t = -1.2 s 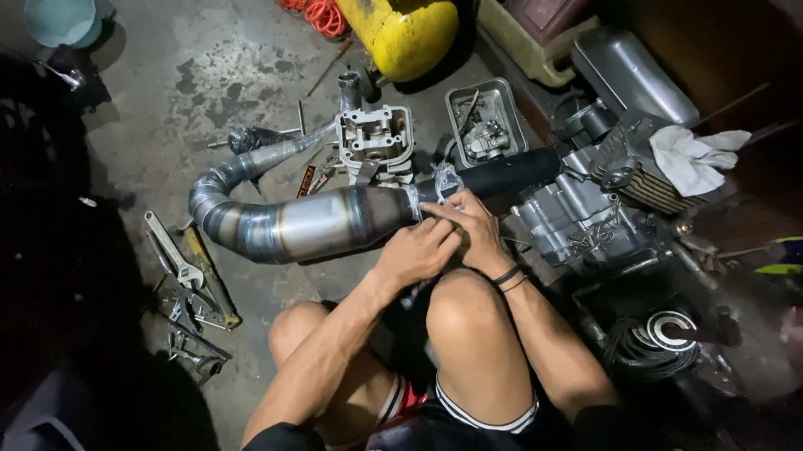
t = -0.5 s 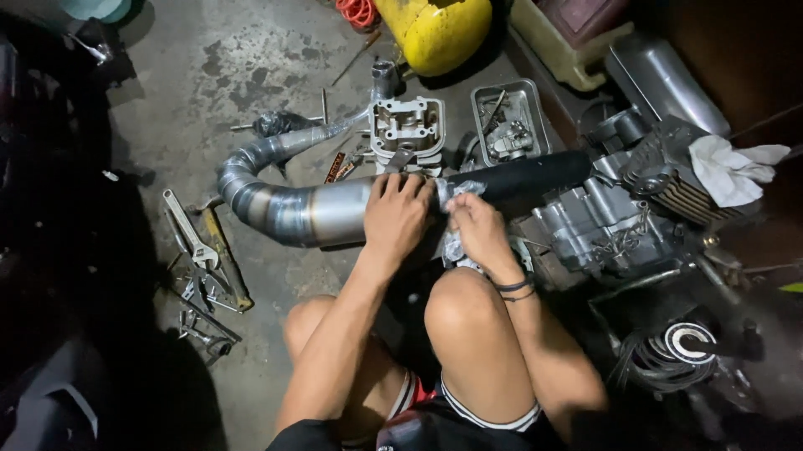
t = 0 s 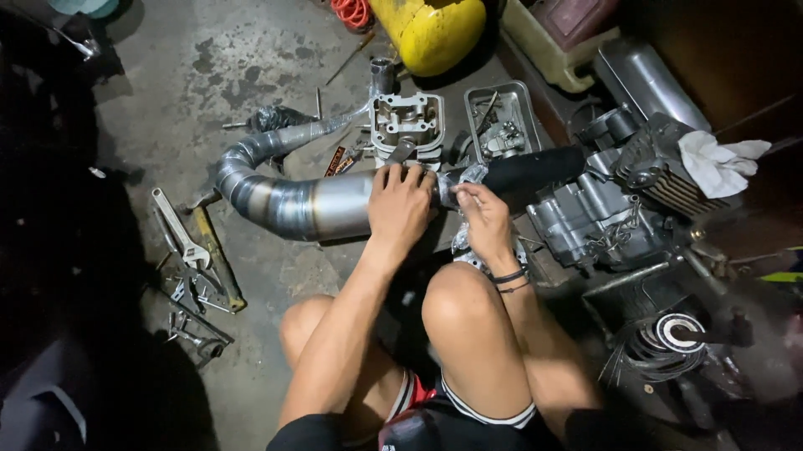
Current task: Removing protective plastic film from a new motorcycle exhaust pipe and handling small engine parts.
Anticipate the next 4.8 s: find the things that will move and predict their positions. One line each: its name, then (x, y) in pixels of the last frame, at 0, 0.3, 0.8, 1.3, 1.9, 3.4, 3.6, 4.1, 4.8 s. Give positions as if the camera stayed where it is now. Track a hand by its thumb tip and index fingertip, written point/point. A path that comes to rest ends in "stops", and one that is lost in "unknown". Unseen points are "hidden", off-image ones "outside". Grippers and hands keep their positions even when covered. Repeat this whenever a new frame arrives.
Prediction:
crumpled clear plastic film: (465, 194) (466, 190) (470, 188) (465, 170) (462, 192) (555, 192) (531, 183) (526, 169) (481, 209)
left hand: (427, 190)/(429, 176) (448, 197)/(434, 178) (443, 189)/(437, 181) (446, 178)/(438, 178) (443, 194)/(450, 176) (584, 216)/(543, 137) (521, 170)/(523, 148) (521, 174)/(527, 159) (474, 204)/(484, 199)
right hand: (463, 194)/(455, 189) (468, 187)/(462, 182) (467, 185)/(465, 177) (450, 193)/(449, 187) (459, 205)/(467, 213) (575, 180)/(565, 166) (543, 196)/(554, 154) (530, 179)/(528, 147) (491, 258)/(490, 253)

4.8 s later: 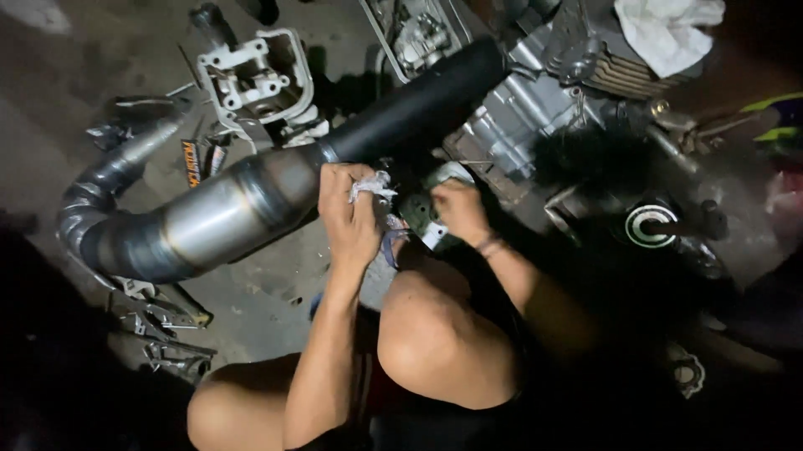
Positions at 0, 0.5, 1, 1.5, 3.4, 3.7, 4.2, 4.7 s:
curved steel exhaust pipe with black silencer: (231, 212) (231, 212) (231, 212) (231, 212) (231, 212) (234, 222) (260, 209) (296, 287)
crumpled clear plastic film: (371, 189) (386, 175) (413, 175) (465, 172) hidden hidden hidden hidden
left hand: (361, 186)/(371, 175) (350, 163)/(369, 168) (403, 194)/(407, 157) (451, 211)/(465, 164) (301, 204)/(325, 157) (26, 221)/(1, 236) (67, 235)/(79, 236) (122, 418)/(102, 393)
right hand: (434, 201)/(433, 195) (424, 212)/(425, 179) (427, 195)/(424, 161) (474, 166)/(464, 131) (743, 158)/(720, 166) (411, 174)/(383, 104) (395, 157)/(365, 112) (420, 135)/(360, 100)

